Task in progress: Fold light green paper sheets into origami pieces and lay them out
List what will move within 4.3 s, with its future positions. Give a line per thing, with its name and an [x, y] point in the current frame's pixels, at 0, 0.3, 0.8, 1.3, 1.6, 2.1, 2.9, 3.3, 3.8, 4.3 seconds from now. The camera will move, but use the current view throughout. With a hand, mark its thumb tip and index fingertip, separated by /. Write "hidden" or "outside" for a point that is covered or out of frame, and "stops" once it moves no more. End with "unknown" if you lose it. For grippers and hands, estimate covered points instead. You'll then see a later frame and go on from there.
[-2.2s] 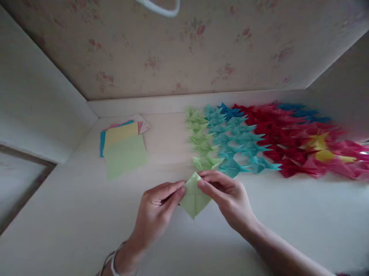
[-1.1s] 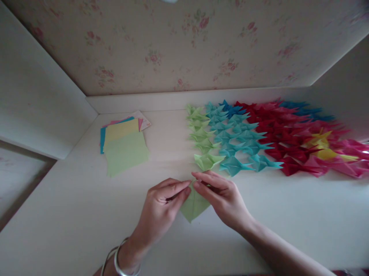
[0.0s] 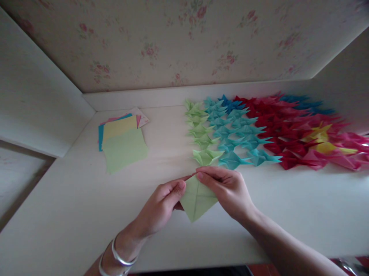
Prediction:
light green folded origami paper: [196, 197] [202, 201] [193, 199] [182, 189] [183, 190] [182, 189] [173, 181] [186, 188] [192, 173] [187, 189]
left hand: [188, 182]/[199, 180] [184, 182]/[205, 190] [202, 198]/[195, 204] [190, 186]/[188, 193] [188, 182]/[189, 193] [185, 179]/[187, 191] [176, 172]/[179, 174] [171, 172]/[190, 190] [185, 192]/[183, 167] [190, 192]/[190, 180]
right hand: [197, 173]/[192, 174] [199, 174]/[196, 174] [193, 180]/[189, 181] [189, 188]/[187, 186] [192, 182]/[192, 195] [192, 184]/[187, 174] [204, 188]/[192, 175] [206, 186]/[193, 183] [209, 178]/[203, 176] [198, 188]/[192, 192]

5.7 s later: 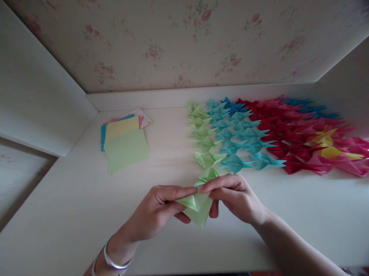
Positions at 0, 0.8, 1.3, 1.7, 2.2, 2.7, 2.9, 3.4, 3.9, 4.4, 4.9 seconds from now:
light green folded origami paper: [198, 205] [195, 193] [195, 191] [195, 194] [199, 195] [197, 194] [197, 195] [196, 194] [194, 195] [189, 172] [192, 180]
left hand: [190, 204]/[200, 192] [190, 192]/[192, 174] [188, 190]/[193, 179] [189, 192]/[195, 184] [193, 196]/[196, 185] [187, 188]/[192, 198] [189, 191]/[193, 197] [188, 191]/[193, 198] [191, 191]/[192, 204] [181, 182]/[186, 171] [190, 187]/[196, 171]
right hand: [206, 191]/[201, 193] [201, 187]/[196, 179] [201, 184]/[197, 180] [198, 186]/[194, 189] [198, 189]/[197, 196] [199, 188]/[198, 195] [199, 187]/[199, 196] [202, 184]/[198, 190] [202, 184]/[194, 187] [197, 189]/[195, 172] [194, 191]/[192, 171]

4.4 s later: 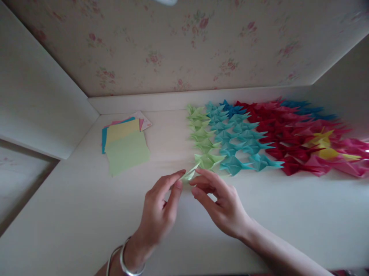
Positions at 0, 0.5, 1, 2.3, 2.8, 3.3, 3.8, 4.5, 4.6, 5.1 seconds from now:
light green folded origami paper: [189, 174] [192, 182] [190, 187] [190, 201] [188, 201] [187, 194] [188, 193] [189, 203] [191, 206] [191, 199]
left hand: [181, 184]/[186, 173] [190, 189]/[195, 173] [190, 192]/[193, 173] [192, 188]/[186, 182] [186, 185]/[182, 186] [184, 182]/[184, 185] [183, 181]/[185, 188] [186, 189]/[186, 199] [188, 191]/[185, 205] [185, 183]/[188, 182]
right hand: [197, 191]/[195, 174] [194, 193]/[192, 173] [192, 197]/[188, 173] [203, 196]/[186, 196] [193, 189]/[188, 191] [191, 190]/[187, 194] [192, 187]/[192, 199] [190, 192]/[202, 208] [192, 190]/[200, 206] [196, 188]/[192, 187]

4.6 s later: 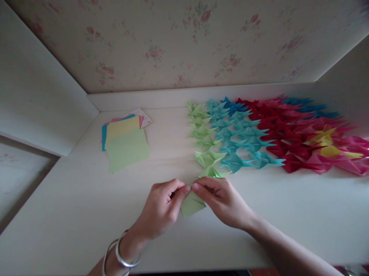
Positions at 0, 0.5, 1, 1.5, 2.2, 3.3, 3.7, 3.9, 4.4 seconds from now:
light green folded origami paper: [191, 202] [191, 196] [194, 186] [191, 187] [192, 186] [190, 196] [191, 196] [197, 190] [196, 193]
left hand: [188, 187]/[185, 201] [185, 179]/[189, 179] [192, 196]/[195, 180] [183, 186]/[189, 183] [183, 186]/[195, 173] [185, 183]/[188, 180] [187, 183]/[189, 177] [190, 182]/[190, 182] [187, 181]/[189, 184]
right hand: [192, 187]/[200, 202] [196, 185]/[192, 184] [204, 183]/[197, 182] [198, 191]/[193, 188] [197, 183]/[197, 183] [192, 187]/[191, 182] [189, 192]/[188, 182] [194, 185]/[195, 172] [197, 182]/[196, 174]

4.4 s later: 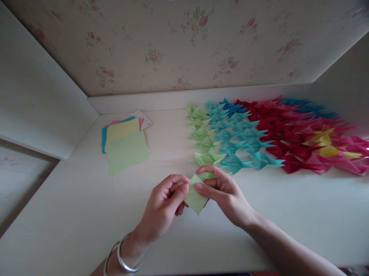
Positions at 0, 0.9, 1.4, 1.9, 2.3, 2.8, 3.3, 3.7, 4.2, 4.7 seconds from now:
light green folded origami paper: [196, 195] [191, 186] [196, 196] [198, 196] [195, 187] [184, 183] [176, 180] [182, 183] [182, 181] [178, 183]
left hand: [187, 183]/[189, 186] [187, 185]/[192, 197] [189, 191]/[192, 184] [189, 195]/[192, 188] [186, 190]/[191, 179] [190, 183]/[195, 190] [180, 175]/[187, 177] [179, 177]/[185, 183] [178, 174]/[184, 183] [177, 173]/[183, 185]
right hand: [196, 184]/[196, 176] [197, 185]/[196, 197] [202, 188]/[193, 187] [208, 188]/[201, 187] [205, 187]/[198, 183] [191, 181]/[189, 187] [182, 179]/[181, 182] [181, 183]/[186, 187] [181, 180]/[187, 177] [182, 179]/[180, 172]

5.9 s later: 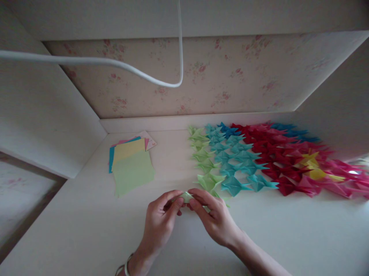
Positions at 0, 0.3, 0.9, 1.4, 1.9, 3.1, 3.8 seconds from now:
light green folded origami paper: [186, 198] [188, 199] [188, 197] [189, 205] [190, 205] [191, 202] [191, 199]
left hand: [182, 199]/[183, 194] [185, 201]/[187, 197] [181, 195]/[186, 190] [186, 200]/[190, 199] [185, 196]/[188, 200] [183, 196]/[187, 197] [174, 191]/[178, 192]
right hand: [191, 202]/[186, 195] [190, 202]/[190, 214] [196, 195]/[188, 194] [191, 201]/[186, 200] [192, 198]/[187, 199] [201, 200]/[196, 200] [203, 199]/[199, 197]

